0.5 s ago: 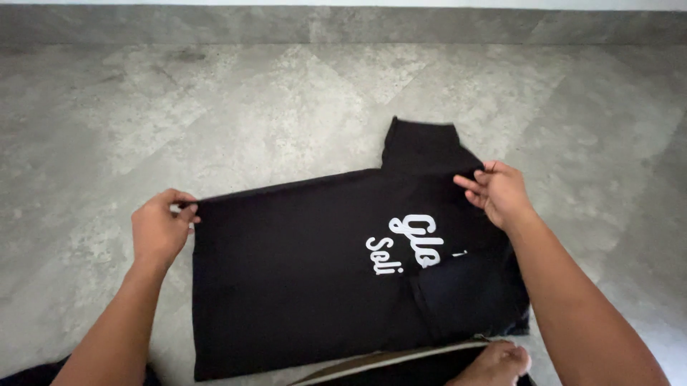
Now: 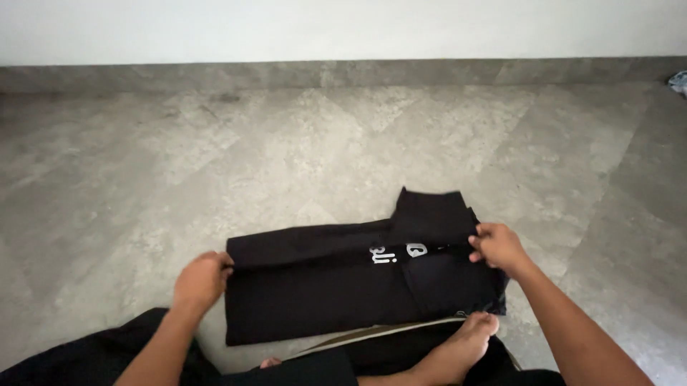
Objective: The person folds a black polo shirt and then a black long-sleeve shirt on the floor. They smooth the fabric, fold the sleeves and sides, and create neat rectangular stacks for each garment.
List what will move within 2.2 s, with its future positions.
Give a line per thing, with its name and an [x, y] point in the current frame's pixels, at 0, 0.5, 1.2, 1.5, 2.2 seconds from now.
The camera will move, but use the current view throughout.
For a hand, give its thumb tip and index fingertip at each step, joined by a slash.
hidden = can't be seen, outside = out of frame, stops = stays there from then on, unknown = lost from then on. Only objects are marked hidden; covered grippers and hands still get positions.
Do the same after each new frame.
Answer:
left hand: [229, 271]/[230, 265] [233, 293]/[236, 283] [280, 301]/[271, 263] [277, 298]/[269, 262] [275, 297]/[270, 261]
right hand: [470, 240]/[471, 239] [474, 261]/[474, 248] [468, 253]/[462, 235] [473, 293]/[459, 278] [447, 278]/[430, 261]

